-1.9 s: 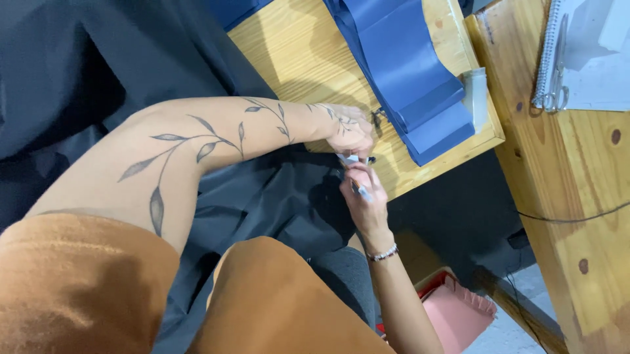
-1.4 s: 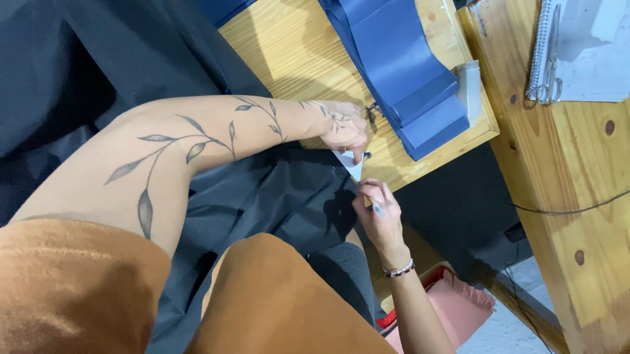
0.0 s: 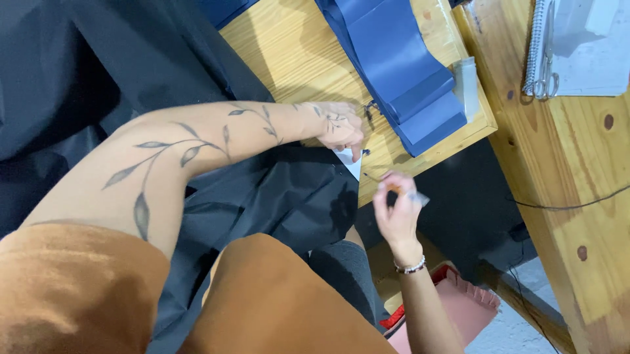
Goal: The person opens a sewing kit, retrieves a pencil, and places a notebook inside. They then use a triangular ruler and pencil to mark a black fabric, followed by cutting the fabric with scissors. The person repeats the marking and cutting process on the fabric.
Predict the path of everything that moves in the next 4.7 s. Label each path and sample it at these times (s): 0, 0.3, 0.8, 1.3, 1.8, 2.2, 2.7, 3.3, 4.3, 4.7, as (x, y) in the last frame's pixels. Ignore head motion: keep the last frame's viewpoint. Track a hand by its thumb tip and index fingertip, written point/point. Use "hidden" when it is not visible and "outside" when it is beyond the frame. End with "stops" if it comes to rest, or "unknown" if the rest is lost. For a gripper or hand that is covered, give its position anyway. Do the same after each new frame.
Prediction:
large black fabric: (140, 77) (140, 77) (176, 121) (194, 156) (135, 198) (145, 192) (192, 174) (135, 239) (152, 253) (153, 252)
pen with orange grip: (411, 195) (387, 141) (367, 110) stops
small white triangular ruler: (349, 162) (372, 133) stops
metal scissors: (546, 57) (546, 57) (546, 57) (541, 62) (552, 89) (426, 182) (441, 180) (422, 207) (414, 208) (414, 209)
left hand: (343, 158)/(351, 145) (331, 116)/(329, 118) (342, 179)/(339, 171) (354, 188)/(348, 183) (346, 178)/(345, 180) (361, 190)/(362, 176) (375, 185)/(373, 174) (379, 201)/(370, 197) stops
right hand: (383, 184)/(382, 184) (377, 165)/(380, 155) (453, 124)/(453, 122) (523, 87)/(537, 86) (549, 122)/(560, 115) (383, 202)/(402, 196) (381, 191)/(408, 184) (418, 263)/(422, 234) (416, 252)/(437, 236) (417, 253)/(439, 237)

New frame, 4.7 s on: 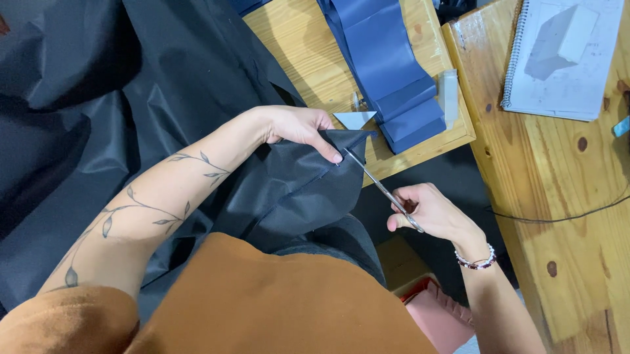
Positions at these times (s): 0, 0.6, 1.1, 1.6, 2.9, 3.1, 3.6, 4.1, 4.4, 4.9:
large black fabric: (148, 123) (149, 120) (147, 120) (146, 119) (148, 122) (147, 121) (149, 121) (149, 116) (175, 98) (176, 101)
metal scissors: (382, 189) (383, 185) (379, 179) (375, 177) (376, 175) (377, 173) (374, 168) (416, 110) (489, 97) (532, 120)
small black fabric scrap: hidden hidden hidden hidden (339, 110) (340, 113) (343, 122) (346, 130) stops
left hand: (343, 167)/(337, 163) (340, 159)/(335, 155) (330, 164)/(331, 156) (327, 156)/(330, 153) (329, 150)/(334, 148) (329, 150)/(335, 148) (333, 149)/(339, 147) (333, 150)/(339, 147) (323, 155)/(318, 154) (322, 157)/(315, 156)
right hand: (380, 228)/(404, 218) (384, 226)/(409, 219) (381, 221)/(406, 212) (374, 220)/(399, 207) (375, 216)/(399, 204) (376, 217)/(396, 202) (372, 205)/(395, 195) (397, 138)/(424, 154) (466, 124)/(486, 129) (518, 146)/(526, 144)

